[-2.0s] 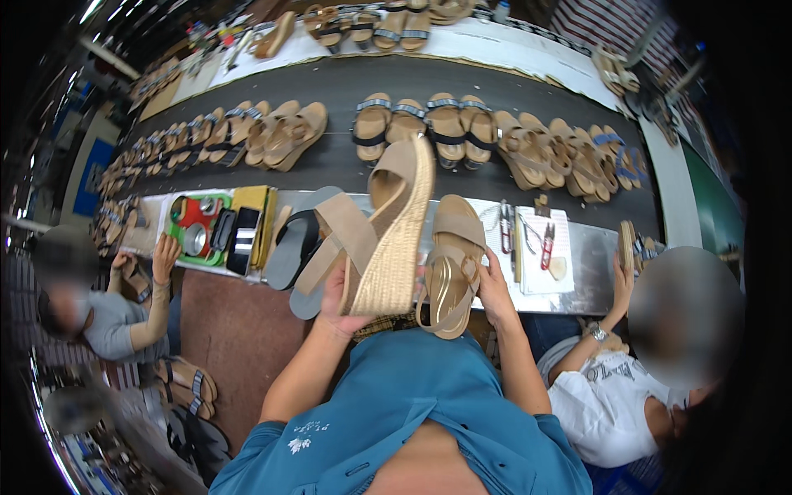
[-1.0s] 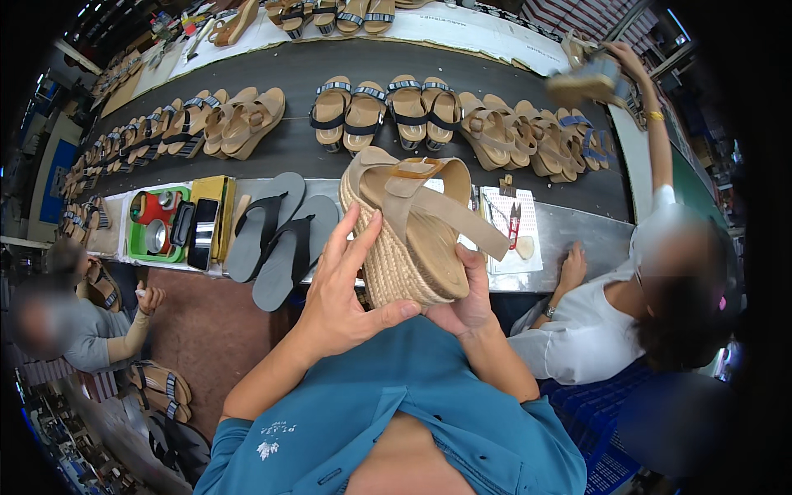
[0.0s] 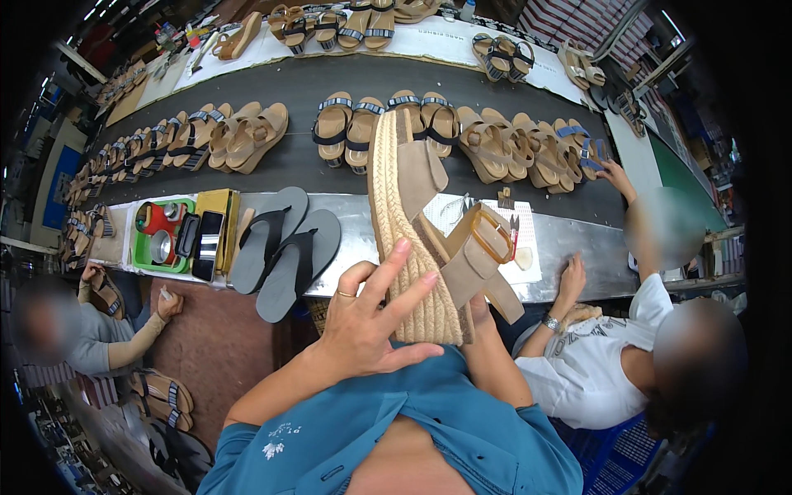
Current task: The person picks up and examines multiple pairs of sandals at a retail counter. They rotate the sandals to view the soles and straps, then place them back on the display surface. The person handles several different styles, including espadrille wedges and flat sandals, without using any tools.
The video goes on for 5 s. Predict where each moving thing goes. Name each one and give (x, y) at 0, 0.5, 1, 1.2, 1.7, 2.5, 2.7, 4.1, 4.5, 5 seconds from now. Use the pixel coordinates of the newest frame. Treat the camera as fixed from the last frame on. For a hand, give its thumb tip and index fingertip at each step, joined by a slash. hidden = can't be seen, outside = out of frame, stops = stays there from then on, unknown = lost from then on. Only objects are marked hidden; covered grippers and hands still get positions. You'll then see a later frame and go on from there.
beige espadrille wedge sandal: (423, 235) (348, 257) (352, 260) (351, 250) (360, 239) (355, 241) (357, 245) (332, 179) (360, 215) (377, 208)
beige espadrille wedge sandal: (413, 258) (413, 258) (413, 258) (413, 258) (416, 281) (443, 234) (426, 235) (380, 209) (396, 253) (416, 260)
small tan rubber cleaning block: hidden hidden hidden hidden hidden hidden hidden (435, 233) (432, 234) (514, 202)
left hand: (437, 345)/(422, 270) (329, 253)/(374, 240) (337, 257)/(374, 247) (326, 254)/(362, 232) (345, 254)/(310, 198) (341, 233)/(334, 202) (331, 228)/(353, 224) (372, 225)/(342, 205) (382, 279)/(363, 250) (398, 284)/(376, 245)
right hand: (452, 258)/(422, 240) (390, 378)/(368, 314) (394, 371)/(375, 315) (430, 304)/(415, 262) (426, 292)/(439, 257) (432, 288)/(443, 256) (427, 272)/(423, 253) (419, 250)/(415, 233) (432, 234)/(438, 221) (521, 194)/(522, 181)

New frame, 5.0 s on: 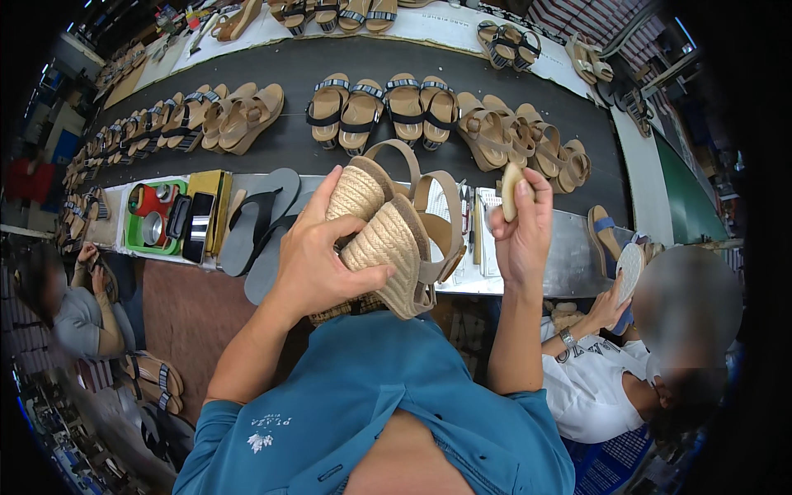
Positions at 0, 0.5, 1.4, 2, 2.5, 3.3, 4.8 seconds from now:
beige espadrille wedge sandal: (364, 192) (370, 221) (367, 264) (342, 221) (337, 214) (318, 249) (321, 235)
beige espadrille wedge sandal: (402, 247) (402, 274) (408, 314) (385, 255) (386, 241) (412, 254) (426, 235)
small tan rubber cleaning block: (510, 192) (447, 274) (461, 275) (467, 214) hidden hidden hidden
left hand: (383, 272)/(362, 230) (377, 308)/(367, 269) (383, 336)/(381, 300) (372, 288)/(355, 255) (377, 276)/(358, 242) (283, 265)/(329, 249) (304, 290)/(319, 260)
right hand: (518, 183)/(519, 170) (436, 283)/(442, 276) (445, 279)/(452, 268) (458, 211)/(477, 191) (415, 274)/(412, 253) (429, 268)/(399, 260) (442, 274)/(419, 254)

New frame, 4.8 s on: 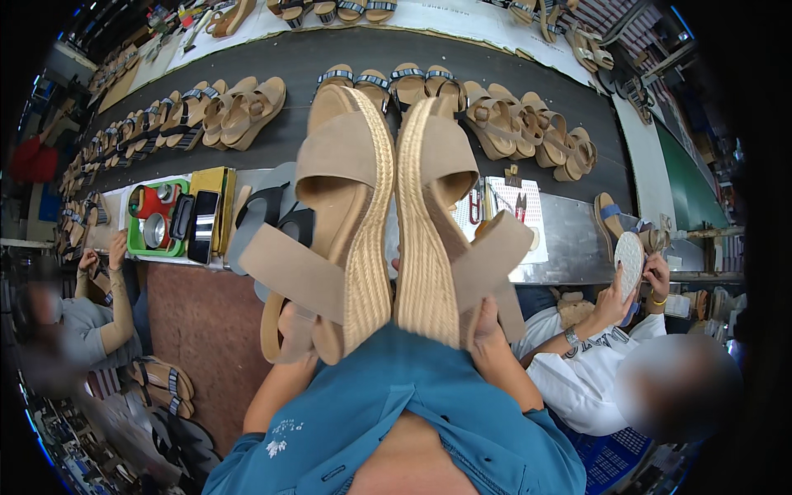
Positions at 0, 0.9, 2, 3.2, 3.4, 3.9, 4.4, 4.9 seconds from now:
beige espadrille wedge sandal: (337, 229) (335, 203) (353, 217) (339, 224) (338, 223) (336, 226) (349, 230) (326, 232)
beige espadrille wedge sandal: (443, 225) (469, 196) (458, 219) (457, 232) (454, 233) (442, 231) (456, 229) (505, 203)
left hand: (323, 287)/(335, 255) (322, 267)/(298, 234) (306, 238)/(375, 226) (320, 249)/(376, 234) (316, 248)/(373, 234) (330, 249)/(386, 241) (308, 240)/(379, 230) (277, 241)/(317, 217)
right hand: (461, 264)/(436, 245) (492, 267)/(516, 228) (482, 264)/(459, 244) (481, 247)/(425, 246) (480, 243)/(420, 242) (474, 240)/(416, 235) (477, 245)/(424, 240) (513, 237)/(481, 205)

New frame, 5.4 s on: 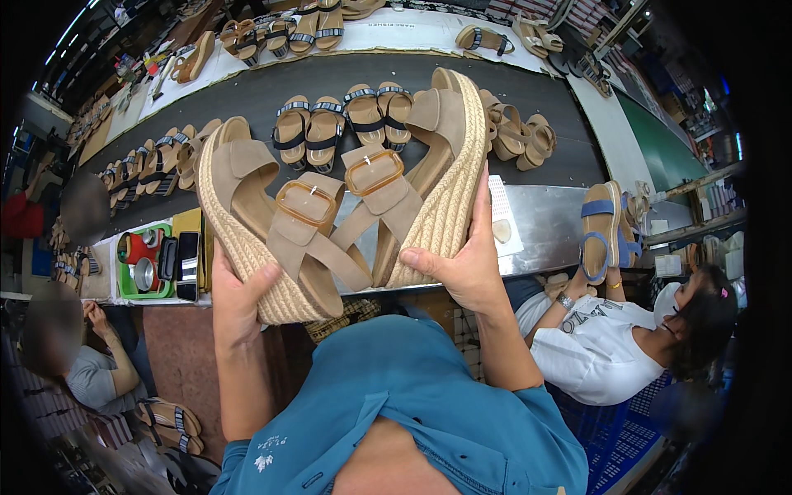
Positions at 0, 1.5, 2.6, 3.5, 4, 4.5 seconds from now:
beige espadrille wedge sandal: (266, 229) (274, 247) (313, 218) (218, 243) (273, 203) (530, 76)
beige espadrille wedge sandal: (427, 186) (420, 220) (393, 188) (294, 183) (312, 130) (555, 76)
left hand: (263, 253)/(246, 211) (270, 284)/(249, 233) (273, 251)/(303, 225) (241, 268)/(264, 222) (232, 249)/(258, 195) (321, 189)/(321, 187)
right hand: (414, 235)/(473, 159) (415, 273)/(464, 183) (442, 212)/(405, 210) (370, 295)/(385, 235) (360, 198)/(352, 164) (548, 93)/(549, 95)

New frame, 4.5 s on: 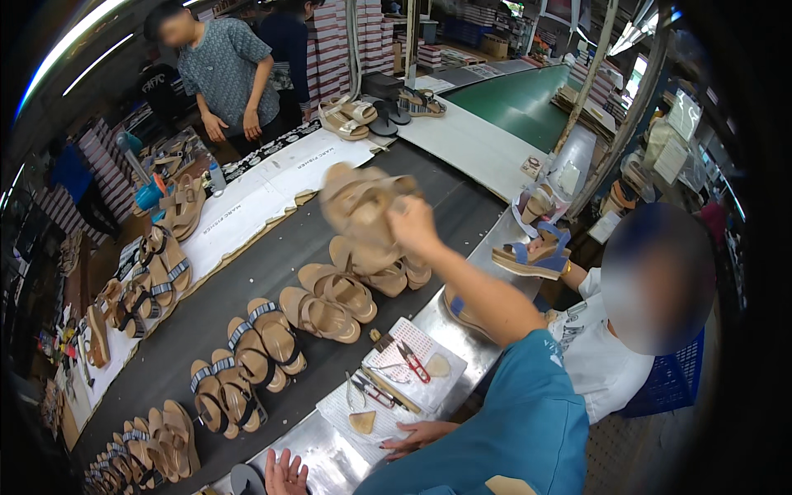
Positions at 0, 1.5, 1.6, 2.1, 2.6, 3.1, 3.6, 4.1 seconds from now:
beige espadrille wedge sandal: (359, 217) (500, 183) stops
beige espadrille wedge sandal: (381, 200) (535, 197) stops
beige espadrille wedge sandal: (371, 267) (277, 412) (276, 466) outside outside outside outside outside
beige espadrille wedge sandal: (412, 266) (323, 358) (302, 431) (370, 465) (353, 474) (366, 461) outside outside
left hand: (274, 465)/(272, 450) (276, 483)/(290, 430) outside/(289, 452) outside outside outside outside outside
right hand: (389, 210)/(391, 207) (355, 435)/(353, 427) outside/(335, 493) outside/(337, 486) outside/(345, 469) (371, 494)/(338, 456) outside outside

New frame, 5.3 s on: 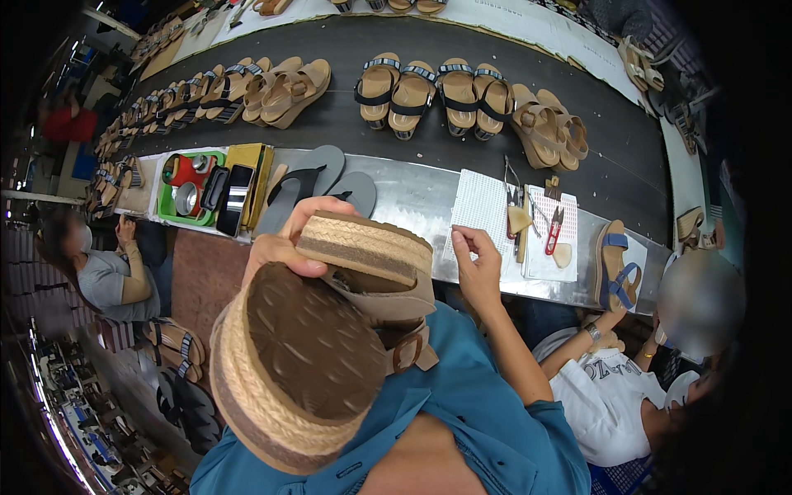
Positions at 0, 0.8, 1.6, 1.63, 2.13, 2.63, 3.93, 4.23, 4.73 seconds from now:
beige espadrille wedge sandal: (297, 365) (310, 383) (253, 355) (255, 356) (299, 346) (303, 357) (309, 256) (338, 238) (337, 250)
beige espadrille wedge sandal: (371, 272) (372, 285) (359, 281) (358, 282) (367, 268) (366, 278) (449, 241) (452, 223) (432, 221)
left hand: (308, 276)/(329, 213) (295, 299)/(320, 263) (253, 282)/(306, 210) (255, 283)/(307, 211) (318, 262)/(323, 232) (323, 262)/(319, 249) (282, 233)/(322, 217) (328, 251)/(287, 205) (318, 215)/(354, 220)
right hand: (450, 246)/(455, 234) (443, 267)/(437, 228) (449, 250)/(455, 246) (449, 249)/(455, 246) (442, 232)/(440, 224) (404, 265)/(399, 220) (500, 277)/(460, 231) (444, 297)/(458, 213) (449, 236)/(445, 208)

